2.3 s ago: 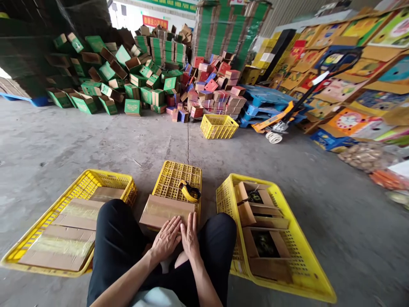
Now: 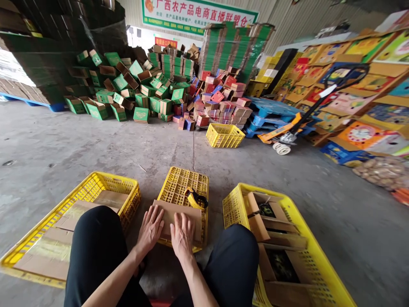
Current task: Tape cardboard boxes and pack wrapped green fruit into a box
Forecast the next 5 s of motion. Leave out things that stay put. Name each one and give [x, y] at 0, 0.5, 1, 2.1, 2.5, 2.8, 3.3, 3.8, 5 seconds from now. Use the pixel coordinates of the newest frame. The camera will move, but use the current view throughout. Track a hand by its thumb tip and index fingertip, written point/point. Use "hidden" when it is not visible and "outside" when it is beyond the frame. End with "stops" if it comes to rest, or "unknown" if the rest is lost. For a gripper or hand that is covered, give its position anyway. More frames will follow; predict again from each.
left hand: [162, 221]/[164, 209] [168, 226]/[169, 212] [159, 216]/[157, 205] [161, 230]/[154, 214] [168, 232]/[174, 222] [161, 221]/[162, 210] [141, 210]/[148, 206] [159, 222]/[158, 212] [153, 215]/[151, 211]
right hand: [173, 223]/[175, 212] [182, 226]/[184, 215] [196, 223]/[198, 215] [183, 241]/[193, 230] [175, 233]/[171, 221] [176, 222]/[175, 213] [150, 217]/[147, 210] [167, 235]/[166, 222] [200, 225]/[196, 222]

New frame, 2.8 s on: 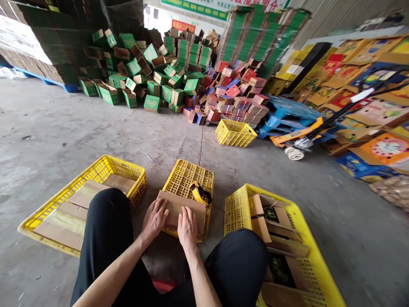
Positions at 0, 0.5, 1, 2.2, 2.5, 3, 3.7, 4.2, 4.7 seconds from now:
small taped brown cardboard box: [180, 213] [180, 215] [178, 215] [177, 217] [178, 215] [178, 210] [194, 211] [201, 214] [201, 215]
left hand: [167, 211]/[169, 201] [149, 199]/[155, 195] [165, 212]/[164, 202] [159, 204]/[158, 201] [162, 206]/[157, 198] [182, 221]/[182, 198] [218, 236]/[213, 212] [208, 233]/[205, 209] [200, 223]/[196, 199]
right hand: [182, 214]/[181, 206] [156, 207]/[154, 199] [172, 225]/[172, 213] [205, 221]/[200, 217] [206, 221]/[201, 218] unknown

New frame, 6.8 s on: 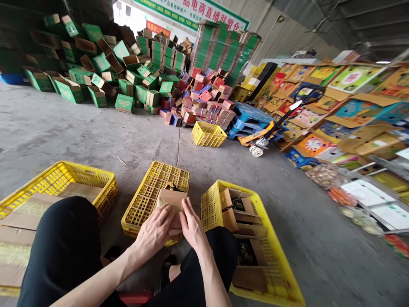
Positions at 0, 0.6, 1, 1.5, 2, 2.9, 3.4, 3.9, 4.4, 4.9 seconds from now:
small taped brown cardboard box: [171, 210] [172, 211] [171, 210] [172, 210] [171, 210] [140, 221] [140, 218] [140, 220] [158, 221] [160, 220]
left hand: [171, 227]/[175, 211] [179, 228]/[183, 208] [179, 230]/[182, 210] [179, 233]/[182, 210] [163, 230]/[163, 208] [178, 247]/[173, 218] [164, 238]/[163, 220] [141, 226]/[136, 210] [150, 225]/[147, 209] [151, 226]/[151, 212]
right hand: [182, 214]/[182, 199] [180, 230]/[185, 216] [189, 212]/[185, 204] [184, 221]/[183, 210] [181, 215]/[184, 203] [174, 222]/[167, 218] [169, 229]/[167, 217] [167, 224]/[168, 215] [171, 224]/[177, 218] [160, 225]/[164, 214]

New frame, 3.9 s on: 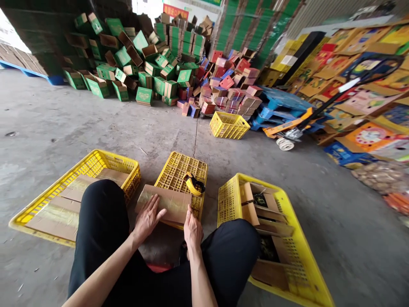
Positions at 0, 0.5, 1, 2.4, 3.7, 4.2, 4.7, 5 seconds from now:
small taped brown cardboard box: [164, 206] [179, 208] stops
left hand: [164, 211]/[160, 196] [172, 211]/[169, 197] [173, 212]/[173, 200] [176, 209]/[171, 194] [157, 202]/[160, 194] [159, 203]/[163, 195] [159, 200]/[162, 191] [160, 200]/[162, 191]
right hand: [187, 212]/[189, 204] [192, 213]/[196, 207] [181, 212]/[184, 203] [192, 212]/[196, 205] [159, 205]/[160, 193] [160, 214]/[158, 199] [165, 220]/[163, 207] [182, 218]/[182, 209]

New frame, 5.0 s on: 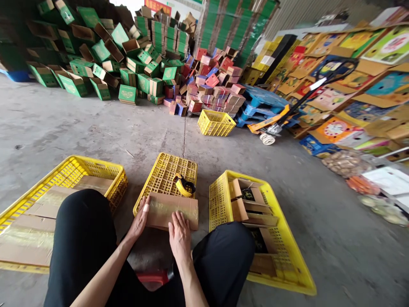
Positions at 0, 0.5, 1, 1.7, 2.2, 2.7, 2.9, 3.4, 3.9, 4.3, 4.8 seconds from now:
small taped brown cardboard box: [172, 211] [172, 213] [165, 211] [163, 209] [163, 209] stops
left hand: [147, 206]/[150, 196] [153, 208]/[151, 197] [182, 221]/[181, 208] [181, 225]/[182, 211] [173, 227]/[174, 208] [172, 221]/[174, 206] [170, 220]/[171, 205] [152, 207]/[149, 195] [157, 207]/[158, 197] [160, 207]/[162, 198] [164, 211]/[163, 197]
right hand: [172, 222]/[171, 212] [190, 220]/[197, 213] [187, 221]/[191, 211] [187, 221]/[190, 211] [180, 227]/[187, 217] [176, 219]/[181, 208] [175, 218]/[182, 208] [175, 216]/[182, 207] [164, 212]/[168, 203] [164, 206]/[162, 197] [185, 209]/[184, 202]

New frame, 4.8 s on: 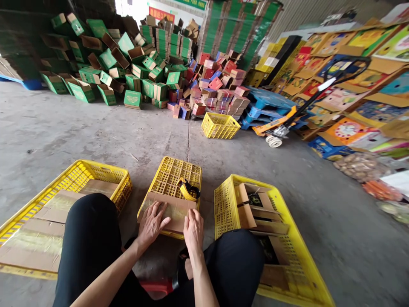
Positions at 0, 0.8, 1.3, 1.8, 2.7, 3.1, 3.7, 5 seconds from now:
left hand: [168, 218]/[167, 203] [188, 226]/[190, 210] [188, 225]/[189, 210] [187, 224]/[190, 210] [187, 223]/[189, 209] [186, 223]/[189, 210] [190, 224]/[196, 212] [164, 214]/[162, 199]
right hand: [189, 216]/[188, 209] [198, 209]/[193, 214] [198, 207]/[195, 215] [198, 211]/[193, 216] [193, 230]/[191, 222] [194, 217]/[192, 210] [195, 215]/[192, 210] [197, 212]/[193, 208]

